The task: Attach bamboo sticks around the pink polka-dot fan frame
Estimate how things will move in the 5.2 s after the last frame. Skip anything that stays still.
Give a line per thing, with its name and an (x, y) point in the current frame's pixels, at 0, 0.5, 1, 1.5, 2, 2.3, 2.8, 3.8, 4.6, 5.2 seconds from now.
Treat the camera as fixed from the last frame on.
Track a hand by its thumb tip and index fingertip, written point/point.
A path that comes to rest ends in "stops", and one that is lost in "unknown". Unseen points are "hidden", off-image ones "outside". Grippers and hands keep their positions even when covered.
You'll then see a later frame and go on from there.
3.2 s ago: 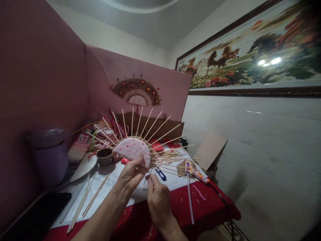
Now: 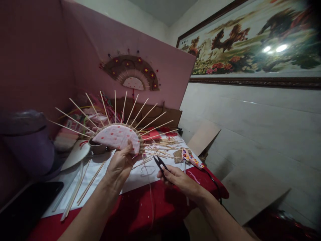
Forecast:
pink polka-dot fan frame with bamboo sticks: (117, 137) (120, 137) (122, 138) (123, 138) (123, 139) (123, 139) (121, 138) (123, 140) (126, 141) (128, 142)
blue thread snips: (162, 167) (155, 168) (155, 169) (155, 169) (156, 170) (156, 170) (151, 171) (156, 174) stops
left hand: (133, 142)/(133, 142) (134, 142)/(134, 142) (137, 143)/(139, 144) (138, 142)/(139, 144) (138, 143)/(139, 143) (138, 142)/(140, 143) (136, 143)/(136, 143) (140, 145)/(140, 145) (143, 147)/(140, 145) (145, 148)/(143, 147)
right hand: (164, 169)/(159, 177) (157, 164)/(151, 177) (155, 161)/(150, 176) (153, 164)/(151, 175) (153, 165)/(151, 175) (153, 165)/(151, 175) (151, 170)/(151, 178) (148, 163)/(147, 160) (151, 163)/(149, 163) (153, 162)/(151, 161)

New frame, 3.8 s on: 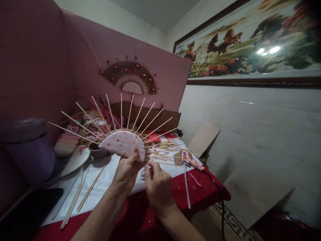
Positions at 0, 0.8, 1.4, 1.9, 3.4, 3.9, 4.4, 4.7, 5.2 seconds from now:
floral hot glue gun: (191, 159) (191, 159) (191, 159) (191, 159) (186, 156) (185, 159) (194, 157) (200, 155) (204, 168)
right hand: (148, 166)/(147, 164) (151, 167)/(149, 166) (152, 165)/(151, 165) (166, 171)/(164, 167) (189, 159)/(189, 158) (186, 166)/(186, 158) unknown

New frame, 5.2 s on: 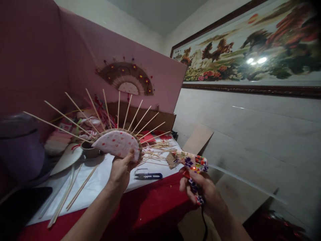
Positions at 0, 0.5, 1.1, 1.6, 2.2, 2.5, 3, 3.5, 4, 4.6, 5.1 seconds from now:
floral hot glue gun: (193, 166) (161, 169) (158, 169) (158, 169) (159, 166) (158, 168) (159, 168) (158, 167) (158, 167) (168, 163) (196, 157)
right hand: (189, 169)/(181, 180) (155, 177)/(161, 195) (153, 176)/(159, 195) (154, 177)/(154, 191) (154, 175)/(155, 191) (153, 176)/(157, 195) (153, 175)/(160, 195) (153, 175)/(160, 192) (155, 175)/(158, 193) (162, 169)/(160, 182) (192, 162)/(193, 161)

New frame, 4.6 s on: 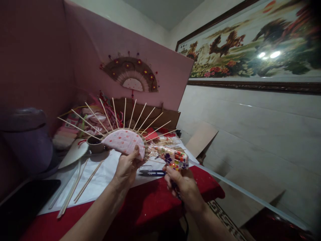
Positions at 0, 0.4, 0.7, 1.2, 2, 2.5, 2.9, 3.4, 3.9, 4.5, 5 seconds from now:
pink polka-dot fan frame with bamboo sticks: (124, 143) (120, 137) (121, 137) (126, 141) stops
floral hot glue gun: (175, 161) (202, 155) (184, 157) (185, 161) stops
left hand: (141, 146)/(140, 147) (138, 142)/(135, 142) (139, 144)/(136, 143) (143, 146)/(142, 145) (145, 148)/(142, 145) (146, 149)/(144, 147) stops
right hand: (169, 166)/(166, 179) (198, 160)/(198, 159) (188, 160)/(185, 155) (161, 174)/(158, 173) (153, 163)/(151, 164) (157, 164)/(155, 161) (153, 173)/(149, 165) (154, 174)/(150, 165) (153, 174)/(150, 163) (154, 172)/(151, 161) (154, 164)/(152, 162)

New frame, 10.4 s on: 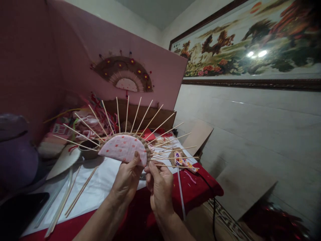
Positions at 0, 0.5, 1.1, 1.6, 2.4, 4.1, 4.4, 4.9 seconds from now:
pink polka-dot fan frame with bamboo sticks: (124, 149) (124, 148) (135, 148) (155, 131) (159, 127) (157, 133) (134, 131) (138, 137)
left hand: (140, 152)/(140, 151) (140, 152)/(141, 153) (128, 146)/(129, 144) (129, 145)/(132, 144) (145, 158)/(144, 161) (143, 166)/(141, 166) (126, 160)/(124, 160) (121, 166)/(122, 166)
right hand: (152, 161)/(150, 168) (151, 162)/(150, 164) (161, 158)/(159, 163) (166, 141)/(167, 139) (167, 134)/(170, 136) (167, 142)/(169, 144) (145, 137)/(145, 139) (148, 142)/(148, 144)

